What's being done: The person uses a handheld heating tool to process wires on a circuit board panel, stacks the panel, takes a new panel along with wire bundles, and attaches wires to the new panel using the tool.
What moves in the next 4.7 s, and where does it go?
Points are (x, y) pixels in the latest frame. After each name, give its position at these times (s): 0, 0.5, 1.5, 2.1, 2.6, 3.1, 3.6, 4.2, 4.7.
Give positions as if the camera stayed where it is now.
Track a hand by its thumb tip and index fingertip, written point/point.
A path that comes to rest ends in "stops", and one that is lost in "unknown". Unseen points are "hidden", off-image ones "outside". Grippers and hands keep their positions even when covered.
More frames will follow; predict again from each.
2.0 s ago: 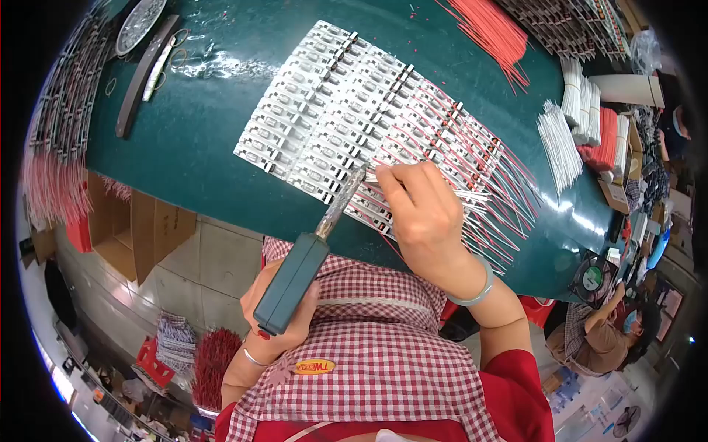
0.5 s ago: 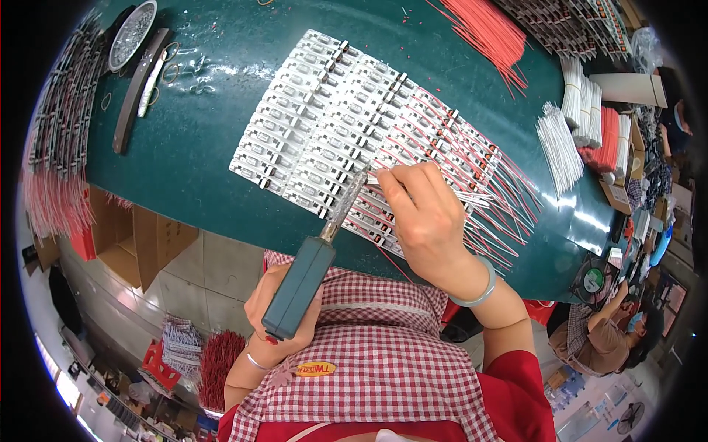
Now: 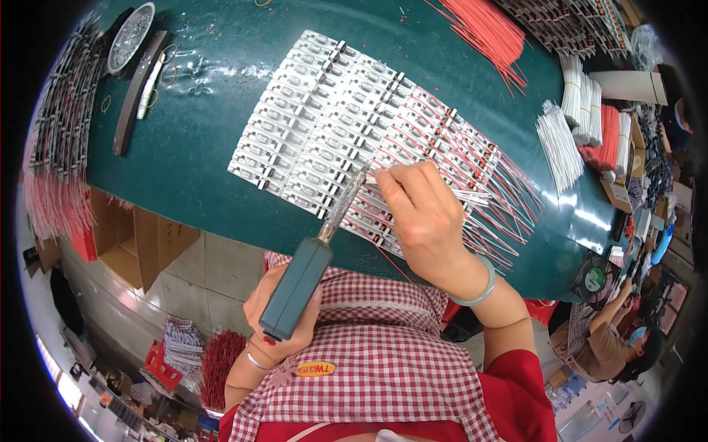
dark green soldering gun: (310, 262) (296, 270) (316, 249) (303, 253) (318, 238) (301, 253) (316, 232) (314, 235) (319, 233)
small bunch of white wires: (465, 197) (463, 197) (472, 194) (479, 189) (475, 185) (474, 186) (481, 174) stops
left hand: (313, 291)/(307, 277) (308, 293)/(298, 277) (318, 281)/(312, 266) (315, 285)/(304, 265) (321, 273)/(315, 257) (314, 278)/(306, 260) (322, 268)/(314, 247) (322, 270)/(315, 255) (323, 271)/(317, 256)
right hand: (398, 200)/(384, 173) (389, 201)/(384, 173) (397, 190)/(391, 163) (403, 186)/(398, 158) (405, 177)/(393, 151) (401, 180)/(397, 152) (408, 170)/(402, 141) stops

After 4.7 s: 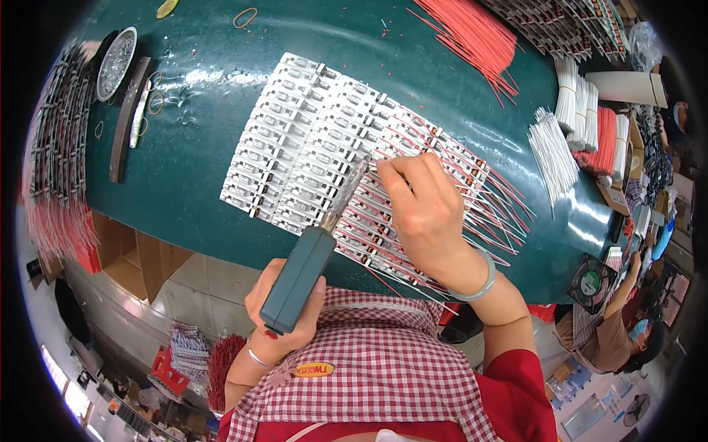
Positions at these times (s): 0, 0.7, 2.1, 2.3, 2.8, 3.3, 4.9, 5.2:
dark green soldering gun: (312, 251) (308, 245) (296, 239) (299, 241) (307, 242) (312, 236) hidden (74, 132)
small bunch of white wires: (465, 189) (471, 180) (471, 177) (471, 176) (474, 182) (470, 177) (469, 174) (472, 182)
left hand: (317, 287)/(310, 274) (315, 281)/(308, 263) (309, 274)/(298, 255) (312, 277)/(302, 259) (316, 277)/(306, 258) (318, 276)/(308, 255) unknown
right hand: (390, 189)/(387, 164) (398, 181)/(392, 154) (398, 185)/(391, 158) (398, 186)/(391, 157) (405, 187)/(399, 156) (402, 184)/(395, 153) (397, 184)/(390, 154) (408, 188)/(399, 159)

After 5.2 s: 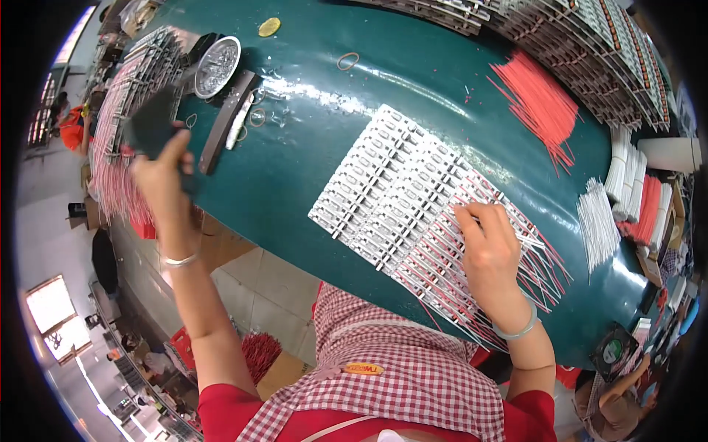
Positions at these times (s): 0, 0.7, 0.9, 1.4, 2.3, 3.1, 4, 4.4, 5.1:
dark green soldering gun: (158, 117) (365, 248) (372, 249) (372, 252) (364, 251) (384, 245) (372, 250) (378, 240) (375, 240)
small bunch of white wires: (518, 238) (521, 225) (520, 226) (520, 228) (522, 227) (524, 222) (524, 223) (530, 213) (528, 214)
left hand: (167, 144)/(159, 142) (371, 284)/(365, 264) (373, 282)/(369, 265) (370, 285)/(367, 269) (369, 286)/(363, 265) (376, 279)/(374, 264) (372, 284)/(369, 267) (376, 280)/(373, 260) (375, 277)/(373, 262)
right hand: (463, 235)/(459, 209) (463, 221)/(460, 196) (463, 221)/(461, 195) (461, 220)/(459, 195) (462, 220)/(460, 195) (465, 211)/(465, 185) (466, 209)/(463, 184) (474, 200)/(472, 178) (469, 203)/(470, 177)

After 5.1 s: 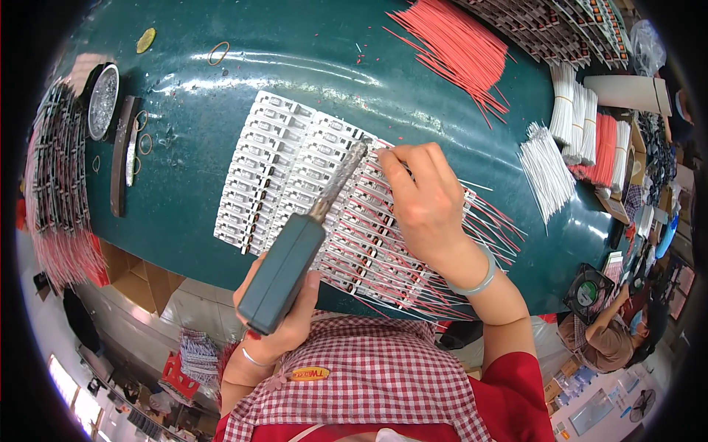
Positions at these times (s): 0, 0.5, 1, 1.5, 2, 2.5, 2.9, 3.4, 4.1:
dark green soldering gun: (299, 241) (244, 228) (260, 212) (271, 208) (256, 222) (264, 220) (252, 229) (210, 245) (216, 245)
small bunch of white wires: (465, 182) (483, 166) (324, 125) (326, 125) (325, 124) (320, 134) hidden hidden hidden
left hand: (308, 279)/(301, 264) (272, 269)/(247, 239) (276, 252)/(264, 236) (281, 251)/(269, 235) (277, 263)/(262, 247) (277, 261)/(265, 246) (274, 269)/(261, 252) (241, 269)/(221, 248) (243, 272)/(224, 252)
right hand: (392, 181)/(387, 152) (395, 162)/(378, 137) (347, 137)/(332, 124) (350, 138)/(331, 124) (348, 137)/(332, 126) (344, 149)/(331, 137) (343, 153)/(329, 136) (471, 147)/(474, 133) (540, 164)/(540, 155)

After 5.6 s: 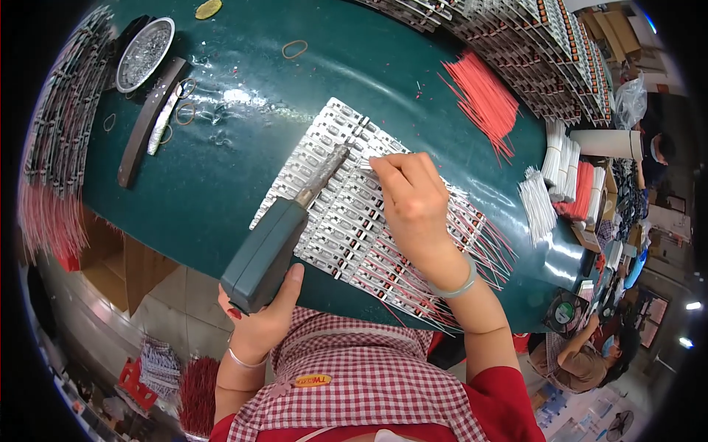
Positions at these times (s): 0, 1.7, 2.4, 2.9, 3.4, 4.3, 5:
dark green soldering gun: (283, 224) (294, 236) (288, 239) (285, 246) (292, 245) (284, 258) (278, 260)
small bunch of white wires: (366, 166) (360, 171) (358, 171) (352, 179) (352, 182) (347, 188) (347, 188)
left hand: (290, 267)/(275, 242) (300, 274)/(290, 259) (297, 278)/(286, 261) (293, 282)/(282, 265) (296, 283)/(286, 270) (291, 295)/(279, 278) (288, 294)/(276, 279)
right hand: (384, 180)/(376, 162) (381, 194)/(372, 168) (378, 193)/(369, 167) (372, 202)/(363, 178) (375, 199)/(361, 177) (365, 207)/(359, 187) (365, 209)/(359, 186)

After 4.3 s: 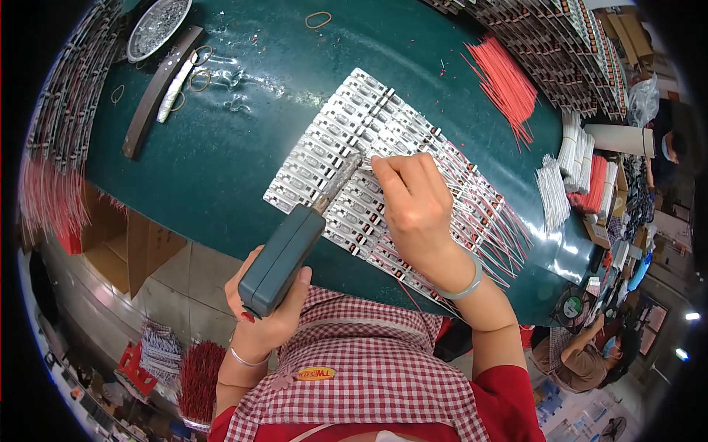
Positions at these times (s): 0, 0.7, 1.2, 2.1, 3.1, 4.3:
dark green soldering gun: (299, 233) (293, 235) (290, 241) (281, 246) (291, 249) (287, 257)
small bunch of white wires: (368, 161) (368, 162) (360, 170) (360, 173) (355, 180) (349, 189)
left hand: (304, 273)/(292, 254) (301, 271)/(289, 254) (297, 276)/(286, 260) (292, 284)/(281, 266) (295, 289)/(286, 274) (290, 294)/(281, 278)
right hand: (386, 183)/(381, 161) (385, 185)/(381, 160) (381, 190)/(373, 167) (380, 190)/(374, 168) (376, 199)/(367, 176) (372, 208)/(358, 189)

